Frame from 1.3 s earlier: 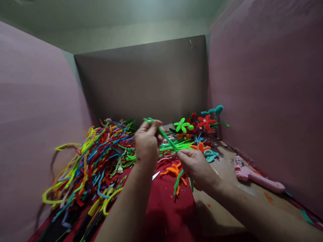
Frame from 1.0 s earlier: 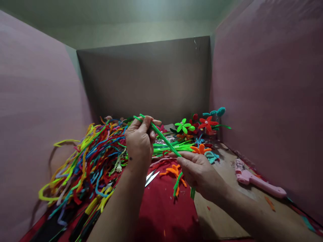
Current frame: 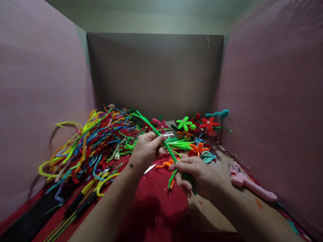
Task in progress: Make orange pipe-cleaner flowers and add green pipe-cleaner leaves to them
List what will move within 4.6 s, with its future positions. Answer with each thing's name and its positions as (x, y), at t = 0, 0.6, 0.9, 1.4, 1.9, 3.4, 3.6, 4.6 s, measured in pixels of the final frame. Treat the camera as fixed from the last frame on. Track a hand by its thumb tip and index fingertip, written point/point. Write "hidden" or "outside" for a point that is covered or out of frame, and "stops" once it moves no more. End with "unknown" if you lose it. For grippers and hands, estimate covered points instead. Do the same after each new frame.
green pipe-cleaner bunch (leaf): (168, 148) (171, 159) (169, 158) (175, 158) (177, 156) (176, 166) (176, 165) (181, 161)
left hand: (167, 137)/(160, 145) (173, 151)/(162, 161) (175, 152)/(166, 162) (174, 153)/(171, 154) (177, 153)/(173, 154) (177, 166)/(169, 168) (176, 164)/(167, 166) (177, 160)/(180, 160)
right hand: (176, 165)/(171, 171) (180, 164)/(172, 164) (172, 157)/(174, 161) (176, 159)/(176, 160) (177, 159)/(176, 161) (179, 168)/(180, 175) (180, 166)/(178, 172) (184, 165)/(188, 168)

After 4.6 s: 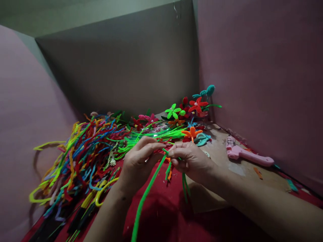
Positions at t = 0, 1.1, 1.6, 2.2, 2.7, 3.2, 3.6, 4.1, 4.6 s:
green pipe-cleaner bunch (leaf): (167, 153) (168, 147) (171, 156) (167, 169) (164, 174) (168, 175) (165, 173) (169, 181) (176, 184)
left hand: (162, 153)/(165, 152) (174, 149)/(162, 154) (170, 156)/(169, 165) (165, 166)/(160, 177) (158, 165)/(152, 173) (162, 166)/(156, 172) (160, 164)/(155, 170) (160, 164)/(158, 169) (164, 159)/(163, 164)
right hand: (171, 156)/(175, 158) (173, 151)/(174, 159) (174, 159)/(178, 168) (171, 173)/(170, 181) (170, 188)/(175, 196) (176, 165)/(171, 166) (166, 169)/(168, 179) (162, 172)/(162, 179) (163, 170)/(162, 182)

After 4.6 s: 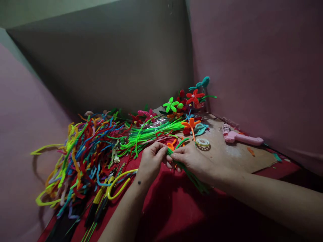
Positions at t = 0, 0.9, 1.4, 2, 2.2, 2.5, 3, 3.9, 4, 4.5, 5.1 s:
green pipe-cleaner bunch (leaf): (184, 168) (184, 167) (180, 167) (169, 154) (167, 154) (170, 155) (169, 148) (170, 153) stops
left hand: (170, 147)/(169, 152) (165, 142)/(167, 142) (161, 143)/(163, 149) (164, 142)/(165, 146) (160, 140)/(161, 144) (159, 139)/(159, 144) (173, 147)/(171, 155) (156, 140)/(154, 144) (154, 140)/(153, 144) (156, 140)/(153, 145) (164, 142)/(162, 148)

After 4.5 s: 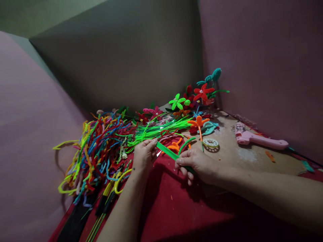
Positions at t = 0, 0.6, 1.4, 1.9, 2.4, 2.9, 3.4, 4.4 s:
green pipe-cleaner bunch (leaf): (174, 156) (175, 155) (179, 157) (177, 164) (178, 164) (173, 149) (174, 150) (174, 146)
left hand: (159, 140)/(156, 144) (167, 142)/(166, 148) (177, 158)/(180, 153) (176, 164)/(178, 171) (178, 162)/(177, 169) (172, 154)/(171, 159) (174, 153)/(174, 158) (171, 150)/(173, 152)
right hand: (176, 163)/(177, 170) (176, 161)/(176, 167) (182, 165)/(184, 170) (183, 169)/(184, 174) (180, 163)/(186, 171) (179, 146)/(182, 151) (178, 150)/(178, 155) (177, 153)/(180, 159)

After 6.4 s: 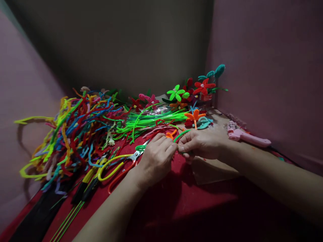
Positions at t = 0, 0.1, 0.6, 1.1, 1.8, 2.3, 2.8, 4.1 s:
green pipe-cleaner bunch (leaf): (172, 146) (172, 146) (163, 125) (164, 129) (164, 138) (164, 140) stops
left hand: (173, 149)/(176, 154) (173, 148)/(177, 154) (166, 133)/(165, 138) (173, 137)/(170, 144) (159, 128)/(154, 131) (155, 127)/(151, 130) (154, 126)/(151, 131) (153, 126)/(149, 129)
right hand: (180, 151)/(185, 154) (180, 150)/(184, 153) (174, 137)/(179, 140) (173, 144)/(176, 149) (172, 151)/(182, 153) (170, 148)/(180, 154) (172, 149)/(179, 156) (170, 153)/(182, 159)

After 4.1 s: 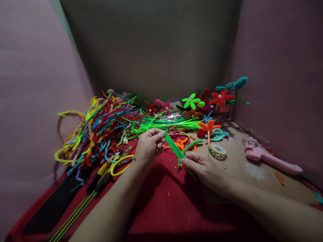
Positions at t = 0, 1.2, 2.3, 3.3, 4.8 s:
green pipe-cleaner bunch (leaf): (176, 150) (180, 147) (177, 150) (175, 155) (170, 139)
left hand: (167, 132)/(163, 134) (181, 141)/(184, 145) (163, 129)/(168, 130) (168, 134)/(164, 142) (178, 140)/(176, 144)
right hand: (181, 161)/(192, 169) (183, 157)/(191, 168) (182, 160)/(191, 170) (179, 164)/(190, 172) (178, 173)/(182, 183)

